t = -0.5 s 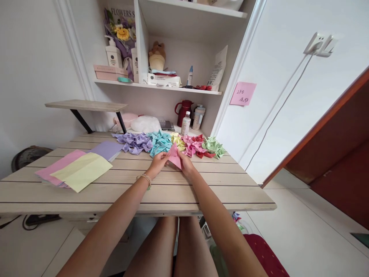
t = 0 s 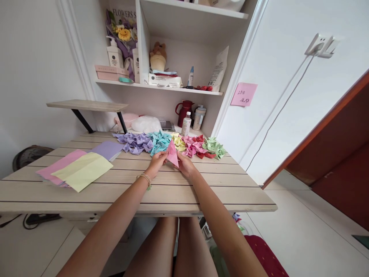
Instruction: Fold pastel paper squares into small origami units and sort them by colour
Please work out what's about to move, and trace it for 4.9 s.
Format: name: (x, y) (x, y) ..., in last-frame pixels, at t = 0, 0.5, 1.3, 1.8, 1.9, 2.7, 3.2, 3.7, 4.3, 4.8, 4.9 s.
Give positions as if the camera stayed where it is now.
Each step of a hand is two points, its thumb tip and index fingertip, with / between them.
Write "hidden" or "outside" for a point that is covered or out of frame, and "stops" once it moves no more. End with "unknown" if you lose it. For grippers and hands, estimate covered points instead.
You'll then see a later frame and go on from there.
left hand: (169, 154)/(169, 156) (167, 152)/(167, 155) (171, 155)/(170, 158) (172, 156)/(172, 161) (172, 156)/(172, 161) (173, 159)/(174, 162) (173, 160)/(175, 162) (173, 163)/(177, 163) (172, 160)/(174, 162) stops
right hand: (177, 151)/(173, 155) (175, 154)/(172, 155) (173, 155)/(173, 160) stops

